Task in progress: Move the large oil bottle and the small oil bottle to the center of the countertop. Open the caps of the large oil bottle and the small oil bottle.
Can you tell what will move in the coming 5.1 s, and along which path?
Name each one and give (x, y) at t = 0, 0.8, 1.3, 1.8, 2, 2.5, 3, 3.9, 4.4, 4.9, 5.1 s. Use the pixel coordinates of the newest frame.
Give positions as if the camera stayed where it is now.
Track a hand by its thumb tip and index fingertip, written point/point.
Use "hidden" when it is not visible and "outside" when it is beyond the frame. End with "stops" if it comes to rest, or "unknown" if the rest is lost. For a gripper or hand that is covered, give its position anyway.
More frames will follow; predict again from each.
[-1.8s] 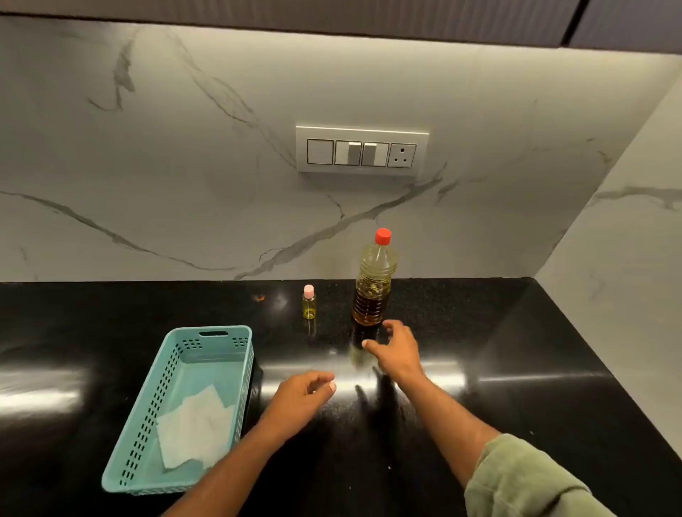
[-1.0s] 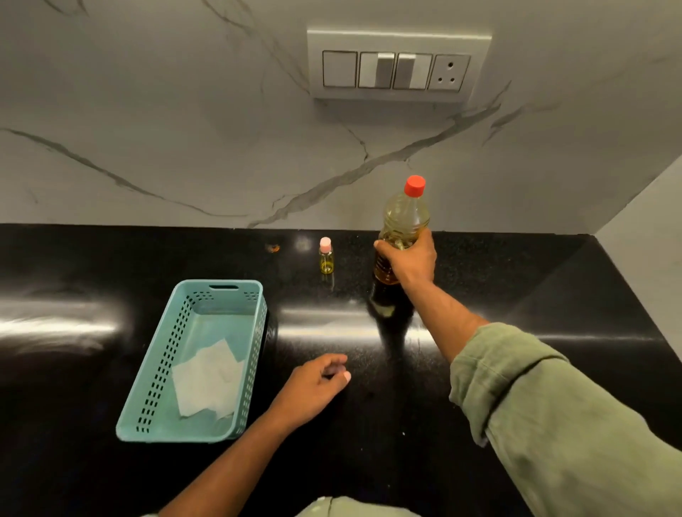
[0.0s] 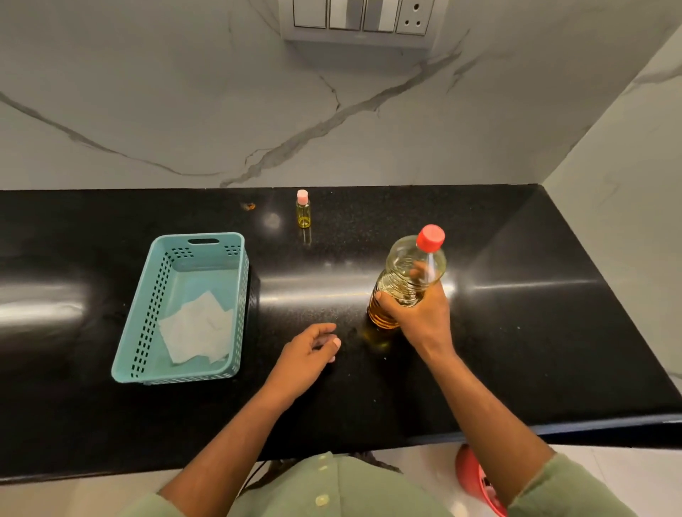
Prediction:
small oil bottle: (304, 213) (304, 213) (302, 207) (302, 226) (297, 268) (297, 300) (296, 305) stops
small pink bottle cap: (303, 196) (303, 196) (303, 195) (301, 213) (298, 252) (296, 288) stops
left hand: (337, 340)/(336, 324) (305, 320)/(305, 308) (296, 330)/(296, 313) (295, 317)/(297, 302) (292, 322)/(294, 306) (295, 351)/(296, 330) (298, 365)/(296, 343) (300, 343)/(281, 313) (318, 328)/(298, 295) (442, 301)/(393, 239) (445, 294)/(409, 234)
right hand: (377, 295)/(408, 269) (302, 271)/(315, 257) (293, 206)/(318, 194) (290, 226)/(300, 219) (285, 268)/(294, 256) (287, 305)/(293, 288) (289, 314)/(294, 291) (320, 353)/(322, 328) (360, 318)/(362, 304) (425, 225)/(442, 200) (416, 232)/(430, 213)

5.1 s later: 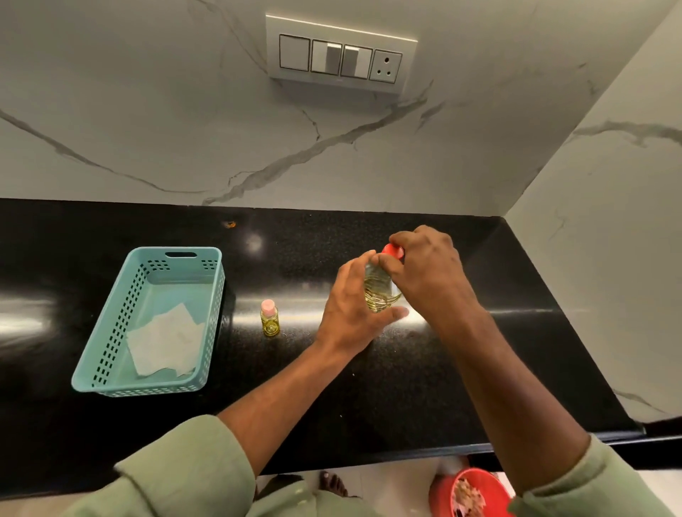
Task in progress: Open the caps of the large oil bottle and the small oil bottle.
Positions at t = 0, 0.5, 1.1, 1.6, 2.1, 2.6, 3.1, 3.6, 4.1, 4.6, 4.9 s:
small oil bottle: (270, 323) (270, 323) (270, 323) (270, 323) (270, 323) (270, 323) (270, 323) (270, 323) (264, 323) (266, 337) (267, 338)
red bottle cap: (392, 250) (393, 243) (391, 252) (391, 250) (395, 237) (415, 330) (405, 337) stops
left hand: (406, 308)/(374, 252) (398, 298)/(380, 250) (397, 296)/(379, 251) (398, 297)/(380, 250) (397, 299)/(379, 250) (387, 301)/(359, 246) (320, 349)/(299, 312) (289, 352)/(248, 324) (273, 320)/(275, 322) (287, 336)/(282, 320) (287, 337)/(281, 321)
right hand: (379, 250)/(393, 234) (380, 248)/(387, 234) (378, 239)/(398, 234) (396, 256)/(374, 242) (398, 244)/(381, 228) (410, 333)/(415, 334) (401, 345)/(404, 345) (314, 381)/(317, 378) (271, 309)/(279, 299) (271, 315)/(285, 318) (264, 316)/(276, 311)

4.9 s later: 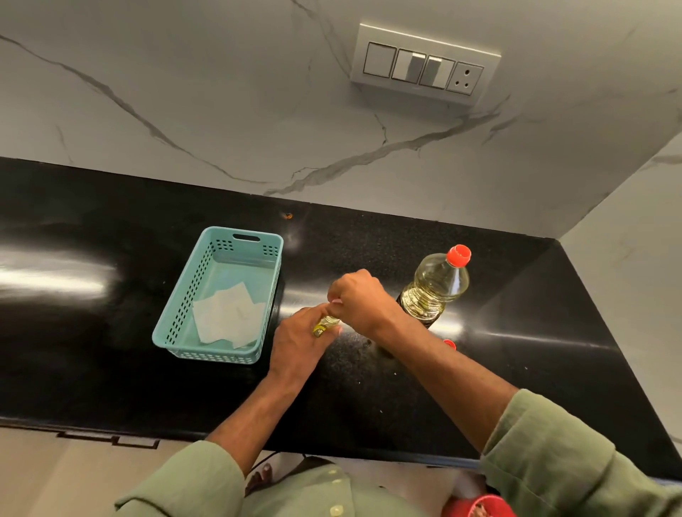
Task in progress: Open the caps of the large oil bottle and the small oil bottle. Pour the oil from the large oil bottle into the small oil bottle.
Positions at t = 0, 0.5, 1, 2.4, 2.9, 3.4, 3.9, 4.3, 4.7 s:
small oil bottle: (323, 325) (322, 323) (324, 318) (320, 312) (312, 310) (320, 310) (324, 313) stops
small pink bottle cap: (335, 304) (336, 303) (337, 301) (335, 290) (347, 346) stops
left hand: (342, 327)/(338, 311) (338, 331)/(335, 324) (345, 322)/(344, 309) (335, 322)/(329, 296) (328, 319)/(314, 297) (334, 321)/(323, 300) (335, 326)/(325, 306) (326, 343)/(303, 297) (332, 335)/(318, 299)
right hand: (325, 303)/(335, 301) (334, 299)/(341, 306) (332, 305)/(326, 284) (341, 296)/(325, 286) (342, 349)/(344, 334) (341, 348)/(345, 332) (387, 363)/(395, 340) (423, 333)/(460, 311) (406, 298)/(451, 267)

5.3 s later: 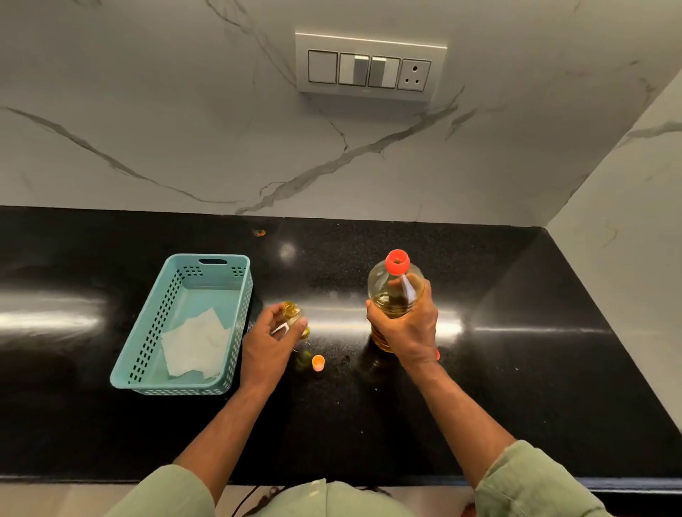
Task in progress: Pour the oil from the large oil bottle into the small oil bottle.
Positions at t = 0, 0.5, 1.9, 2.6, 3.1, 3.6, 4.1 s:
large oil bottle: (394, 298) (373, 264) (380, 254) (391, 256) (394, 257) (397, 259) (401, 258)
small oil bottle: (294, 319) (302, 272) (280, 276) (281, 285) (279, 290) stops
left hand: (305, 321)/(295, 305) (318, 284)/(296, 250) (299, 284)/(279, 249) (300, 293)/(280, 259) (298, 296)/(279, 262) (298, 298)/(278, 264) (299, 302)/(280, 265)
right hand: (367, 304)/(401, 274) (361, 295)/(373, 233) (369, 292)/(360, 218) (372, 295)/(362, 221) stops

